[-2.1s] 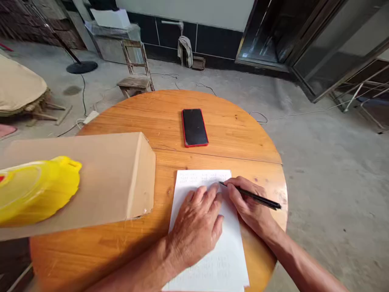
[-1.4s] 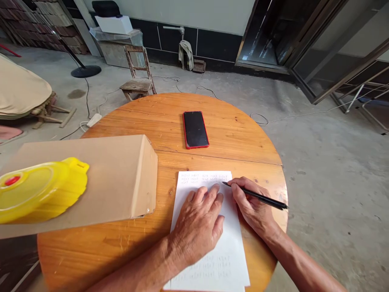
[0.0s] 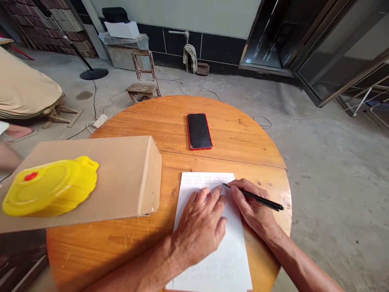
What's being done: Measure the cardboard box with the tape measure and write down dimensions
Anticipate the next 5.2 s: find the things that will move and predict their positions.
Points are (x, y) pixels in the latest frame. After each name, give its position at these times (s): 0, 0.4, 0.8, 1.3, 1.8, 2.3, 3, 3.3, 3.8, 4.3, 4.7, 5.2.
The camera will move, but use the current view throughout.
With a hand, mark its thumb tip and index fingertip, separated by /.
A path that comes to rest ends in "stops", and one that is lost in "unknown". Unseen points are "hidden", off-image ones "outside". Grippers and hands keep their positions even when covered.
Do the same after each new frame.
black pen: (253, 196) (253, 196) (254, 197) (253, 197) (259, 199) (257, 198) (256, 197) (257, 198) (261, 199) (259, 197) stops

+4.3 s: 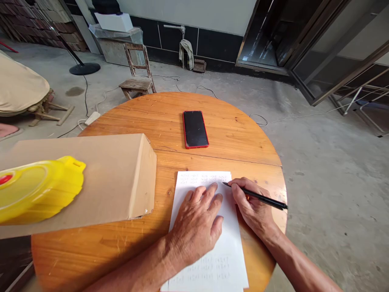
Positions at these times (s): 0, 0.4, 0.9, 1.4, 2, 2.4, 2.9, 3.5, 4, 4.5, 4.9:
black pen: (255, 195) (254, 195) (254, 194) (255, 194) (256, 194) (256, 193) (259, 193) (258, 192) (259, 193) (270, 194) (260, 192)
right hand: (235, 186)/(229, 187) (233, 185)/(228, 187) (234, 185)/(229, 187) (234, 185)/(230, 188) (235, 185)/(230, 187) (235, 184)/(231, 188) (237, 184)/(233, 187) (236, 183)/(232, 187) (237, 184)/(233, 187) (245, 180)/(239, 182) (242, 179)/(240, 175)

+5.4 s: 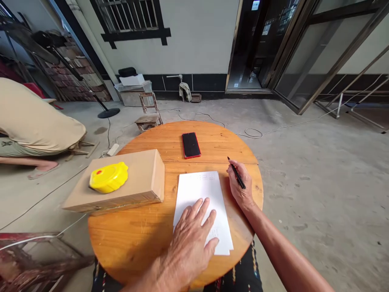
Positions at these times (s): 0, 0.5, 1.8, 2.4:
black pen: (236, 173) (221, 181) (220, 187) (213, 182)
left hand: (213, 238)/(216, 213) (211, 254)/(215, 226) (215, 253)/(216, 236) (218, 254)/(217, 232)
right hand: (230, 168)/(228, 163) (221, 181)/(213, 171) (220, 199)/(218, 198) (217, 192)/(215, 186)

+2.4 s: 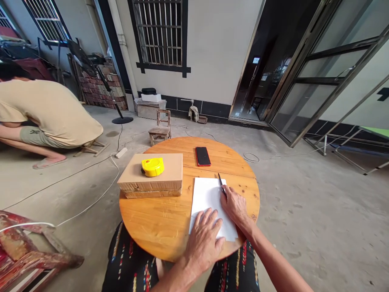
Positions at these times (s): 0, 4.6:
black pen: (222, 186) (203, 189)
brown cardboard box: (151, 175) (167, 189)
left hand: (225, 237)/(224, 222) (123, 187)/(122, 173)

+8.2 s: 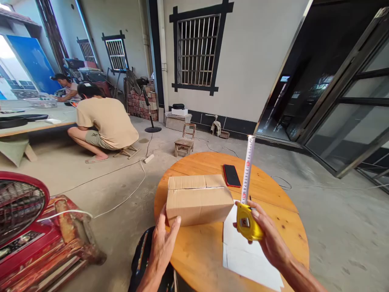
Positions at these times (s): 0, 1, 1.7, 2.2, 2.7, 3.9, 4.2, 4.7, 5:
black pen: (252, 213) (252, 213) (252, 213) (252, 213) (252, 213) (254, 214) (281, 211) (297, 228) (286, 216)
yellow tape measure: (249, 223) (214, 254) (211, 257) (218, 258) (225, 259) (191, 178) stops
brown cardboard box: (198, 200) (200, 192) (199, 192) (199, 186) stops
left hand: (177, 215)/(169, 204) (175, 205)/(172, 193) (176, 205)/(173, 193) (161, 200)/(157, 188) (178, 212)/(179, 207) (187, 210)/(184, 194) (232, 242)/(239, 229) (252, 234)/(251, 218) (253, 237)/(250, 220)
right hand: (251, 209)/(244, 202) (217, 223)/(206, 238) (211, 223)/(203, 241) unknown

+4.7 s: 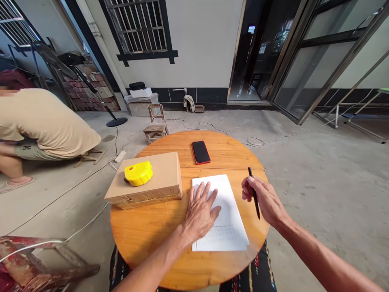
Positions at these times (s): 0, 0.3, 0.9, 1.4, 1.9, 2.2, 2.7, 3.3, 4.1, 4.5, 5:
black pen: (254, 193) (245, 182) (208, 171) (236, 183) (220, 172) (212, 173) (207, 182) stops
left hand: (219, 207)/(218, 192) (221, 209)/(219, 193) (214, 218)/(216, 202) (201, 210)/(206, 201) (202, 212)/(207, 206) (203, 211)/(206, 204) (205, 215)/(203, 197) (204, 213)/(201, 200) stops
right hand: (249, 178)/(246, 190) (241, 169)/(239, 181) (207, 162)/(207, 170) (236, 172)/(235, 182) (220, 170)/(222, 175) (208, 175)/(207, 177) (199, 183)/(199, 187) stops

